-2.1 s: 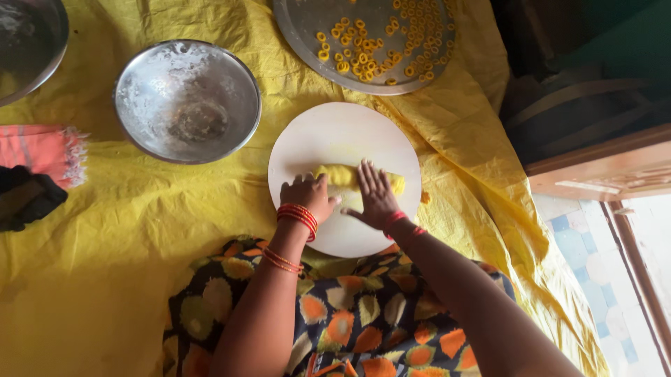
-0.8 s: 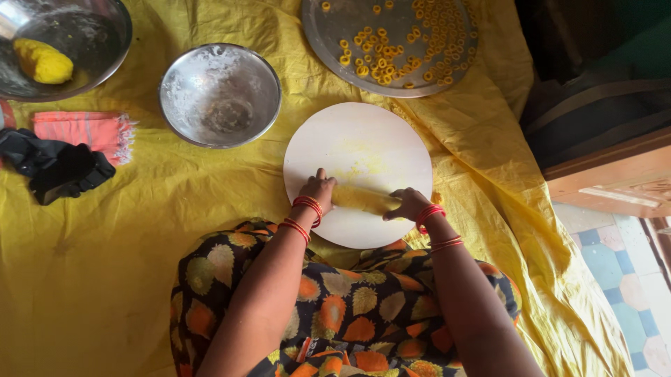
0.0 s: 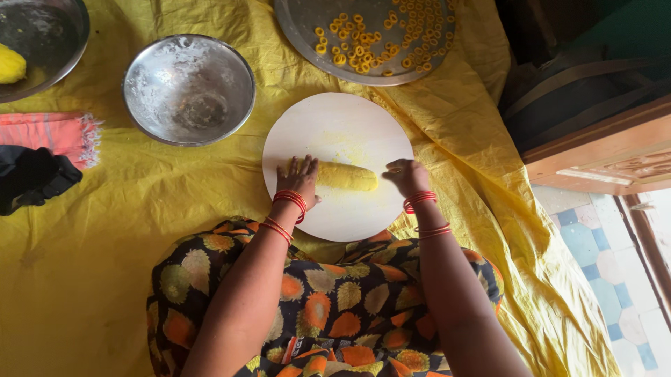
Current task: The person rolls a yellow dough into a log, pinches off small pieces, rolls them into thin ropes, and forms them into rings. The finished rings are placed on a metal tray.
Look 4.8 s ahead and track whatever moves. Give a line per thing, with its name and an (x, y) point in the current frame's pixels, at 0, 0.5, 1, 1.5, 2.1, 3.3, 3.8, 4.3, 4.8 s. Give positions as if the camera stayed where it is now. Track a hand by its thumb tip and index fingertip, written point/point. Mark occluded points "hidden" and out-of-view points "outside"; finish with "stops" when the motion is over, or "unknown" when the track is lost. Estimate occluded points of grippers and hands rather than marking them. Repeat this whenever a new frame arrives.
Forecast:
yellow dough log: (330, 175) (332, 174) (335, 177) (335, 176) (329, 181) (288, 131) stops
small yellow dough piece: hidden hidden (382, 177) (403, 163) hidden (374, 158) (324, 179) hidden hidden
left hand: (319, 198)/(316, 157) (320, 203)/(314, 160) (319, 201)/(315, 161) (316, 188)/(316, 161) (331, 198)/(336, 171) (322, 150)/(292, 125) (309, 136)/(308, 117) (371, 184)/(375, 159) (285, 145)/(301, 125)
right hand: (383, 175)/(389, 167) (371, 180)/(376, 174) (393, 174)/(396, 165) (414, 165)/(408, 159) (402, 153)/(401, 147) (402, 152)/(385, 136) (349, 208)/(336, 173) (416, 146)/(412, 122) (334, 221)/(324, 174)

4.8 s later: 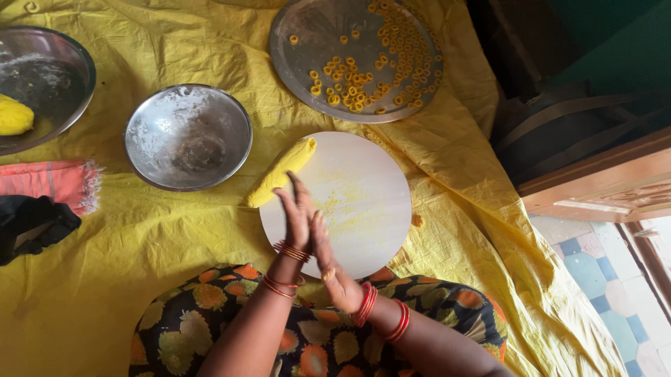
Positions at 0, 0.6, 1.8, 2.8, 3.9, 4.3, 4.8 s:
small yellow dough piece: hidden (308, 228) hidden (329, 217) (335, 214) (333, 200) (334, 202)
left hand: (281, 193)/(298, 169) (274, 191)/(300, 168) (271, 198)/(305, 177) (286, 196)/(335, 181) (345, 215)/(347, 210) (329, 202)/(333, 194) (321, 193)/(334, 188)
right hand: (329, 274)/(319, 223) (321, 274)/(314, 227) (300, 278)/(309, 226) (354, 199)/(352, 179) (356, 212)/(357, 206) (370, 197)/(370, 199) (361, 198)/(358, 197)

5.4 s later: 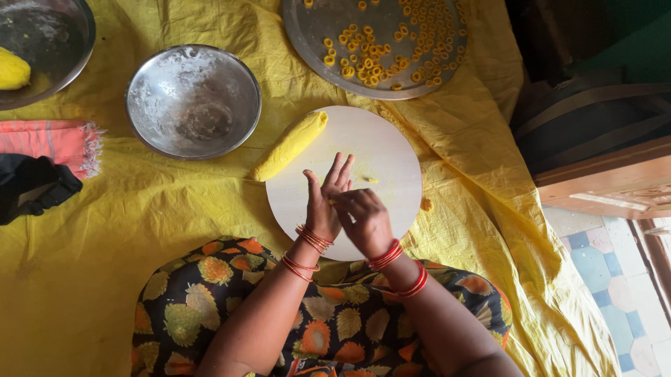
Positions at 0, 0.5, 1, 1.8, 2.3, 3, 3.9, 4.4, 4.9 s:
small yellow dough piece: (332, 200) (338, 189) (351, 186) (317, 200) (332, 193) (314, 203) (337, 188) (343, 188) (317, 199)
left hand: (303, 171)/(342, 151) (289, 171)/(344, 151) (308, 171)/(346, 148) (273, 168)/(321, 136) (295, 174)/(338, 148) (268, 178)/(312, 146) (299, 175)/(343, 147) (307, 178)/(347, 155) (260, 170)/(299, 134)
right hand: (337, 204)/(333, 199) (341, 207)/(336, 185) (350, 198)/(357, 174) (315, 251)/(324, 191) (327, 228)/(343, 167) (325, 255)/(322, 200) (336, 223)/(349, 162) (336, 214)/(353, 160) (368, 242)/(340, 188)

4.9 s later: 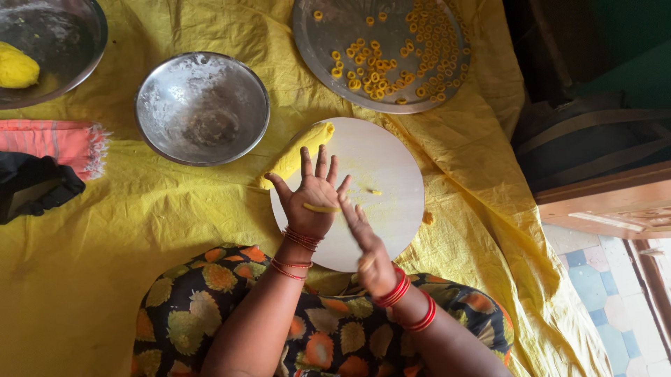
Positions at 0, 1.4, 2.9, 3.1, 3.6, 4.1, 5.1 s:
small yellow dough piece: (321, 208) (321, 204) (326, 212) (332, 202) (332, 205) (339, 201) (380, 194)
left hand: (266, 176)/(307, 143) (267, 176)/(309, 144) (272, 176)/(308, 143) (297, 184)/(335, 153) (290, 183)/(334, 155) (288, 179)/(337, 153) (362, 194)/(376, 193)
right hand: (374, 254)/(346, 199) (379, 250)/(362, 196) (315, 285)/(321, 221) (337, 247)/(344, 192) (321, 260)/(333, 201) (364, 213)/(369, 192) (393, 197)/(394, 188)

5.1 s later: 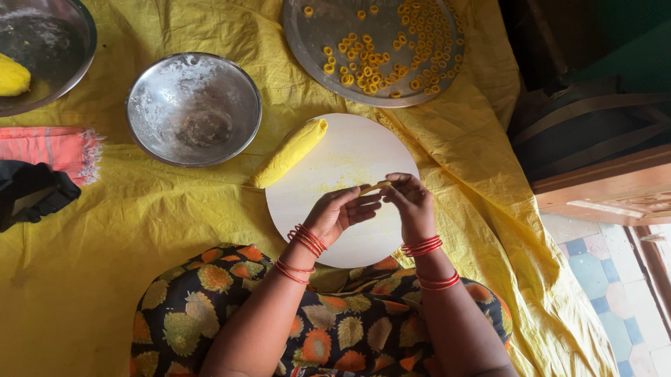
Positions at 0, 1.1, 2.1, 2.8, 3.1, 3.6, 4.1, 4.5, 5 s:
small yellow dough piece: (374, 187) (366, 191) (362, 199) (362, 200) (362, 199) (363, 197) (363, 197) (365, 205) (372, 209)
left hand: (355, 188)/(370, 187) (355, 187)/(358, 182) (355, 195)/(362, 194) (357, 196)/(363, 199) (356, 197)/(359, 194) (356, 191)/(360, 190) (357, 196)/(358, 190) (360, 205)/(359, 203) (368, 204)/(372, 195)
right hand: (387, 189)/(388, 180) (380, 189)/(377, 184) (368, 202)/(368, 188) (369, 198)/(367, 191) (369, 199)/(368, 192) (371, 196)/(369, 189) (371, 197)/(369, 191) (370, 202)/(369, 196) (384, 207)/(379, 201)

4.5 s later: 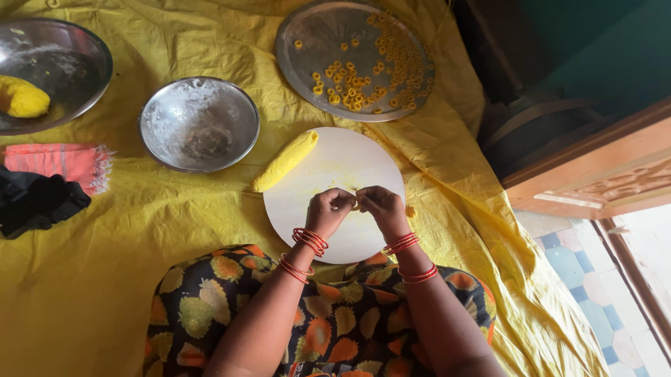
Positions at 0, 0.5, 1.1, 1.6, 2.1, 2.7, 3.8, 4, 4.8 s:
small yellow dough piece: (355, 202) (363, 212) (357, 199) (355, 194) (353, 191) (361, 175) (316, 79) stops
left hand: (351, 203)/(350, 202) (358, 200)/(361, 192) (346, 193)/(351, 190) (349, 196)/(350, 192) (350, 197)/(349, 193) (344, 185)/(341, 180) (281, 156)/(279, 147) stops
right hand: (360, 198)/(359, 194) (371, 200)/(367, 195) (366, 199)/(365, 193) (363, 197)/(360, 191) (358, 197)/(355, 185) (367, 173)/(361, 175) (334, 146)/(329, 144) (321, 141)/(320, 144) (355, 154)/(354, 149)

